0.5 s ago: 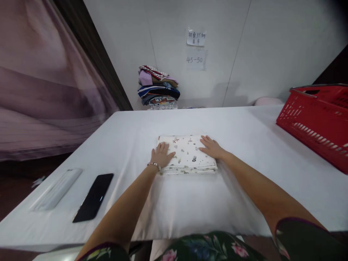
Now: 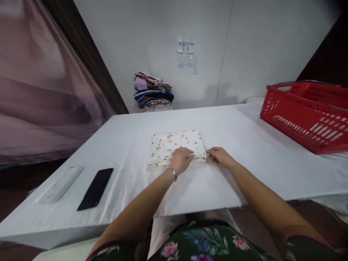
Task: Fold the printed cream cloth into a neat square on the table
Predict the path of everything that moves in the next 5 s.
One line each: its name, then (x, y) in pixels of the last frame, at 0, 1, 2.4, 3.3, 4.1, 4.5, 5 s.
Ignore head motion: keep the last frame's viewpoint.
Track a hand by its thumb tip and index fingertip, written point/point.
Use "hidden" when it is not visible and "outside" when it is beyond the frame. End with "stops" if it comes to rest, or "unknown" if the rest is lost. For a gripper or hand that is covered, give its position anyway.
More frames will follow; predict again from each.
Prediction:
left hand: (193, 155)/(194, 154) (203, 156)/(203, 157) (200, 153)/(200, 152) (200, 155)/(202, 154) (202, 157)/(202, 153) (200, 153)/(201, 151) (200, 159)/(203, 157)
right hand: (207, 151)/(208, 154) (205, 156)/(207, 159) (207, 154)/(206, 155) (203, 158)/(207, 161) (207, 155)/(208, 158) (204, 157)/(209, 162) (206, 159)/(210, 162)

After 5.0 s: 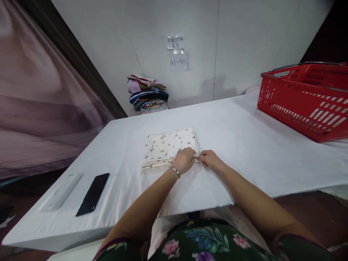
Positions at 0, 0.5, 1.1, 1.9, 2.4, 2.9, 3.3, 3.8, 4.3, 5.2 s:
left hand: (193, 158)/(195, 156) (191, 158)/(195, 157) (192, 159)/(195, 158) (191, 161)/(195, 158) (192, 161)/(195, 159) (193, 162)/(196, 159) (193, 161)/(196, 159) (193, 160)/(196, 159) (194, 160)/(196, 159) (144, 165)/(145, 160)
right hand: (198, 158)/(202, 161) (199, 156)/(200, 158) (198, 142)/(197, 144) (191, 135)/(191, 137) (192, 132)/(193, 134) unknown

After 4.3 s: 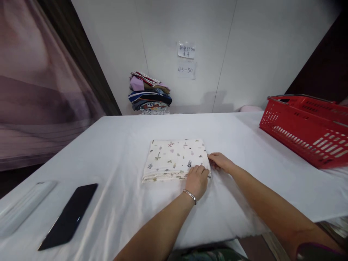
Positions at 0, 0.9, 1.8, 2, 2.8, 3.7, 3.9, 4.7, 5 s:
left hand: (205, 176)/(208, 175) (148, 177)/(149, 171) (145, 179)/(146, 170) (144, 179)/(145, 171) (147, 177)/(151, 173) (149, 175)/(151, 176) (145, 176)/(148, 176) (142, 186)/(148, 178) (144, 180)/(147, 177)
right hand: (207, 155)/(209, 161) (205, 163)/(208, 154) (204, 168)/(207, 154) (204, 168)/(206, 154) (200, 177)/(196, 174) (201, 174)/(197, 173) (199, 178)/(195, 173) stops

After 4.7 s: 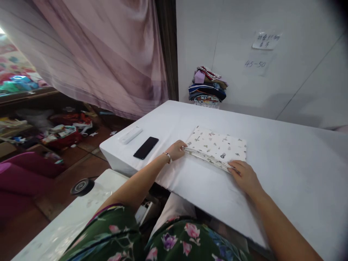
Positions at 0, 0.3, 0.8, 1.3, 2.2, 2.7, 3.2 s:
left hand: (183, 151)/(187, 148) (185, 149)/(187, 147) (184, 147)/(187, 145) (182, 148)/(185, 146) (206, 144)/(201, 138) (206, 142)/(202, 135) (205, 139)/(201, 133)
right hand: (231, 168)/(228, 165) (231, 168)/(228, 165) (230, 168)/(227, 166) (230, 170)/(226, 166) (229, 170)/(224, 167) (225, 151)/(229, 145) (239, 149)/(246, 144)

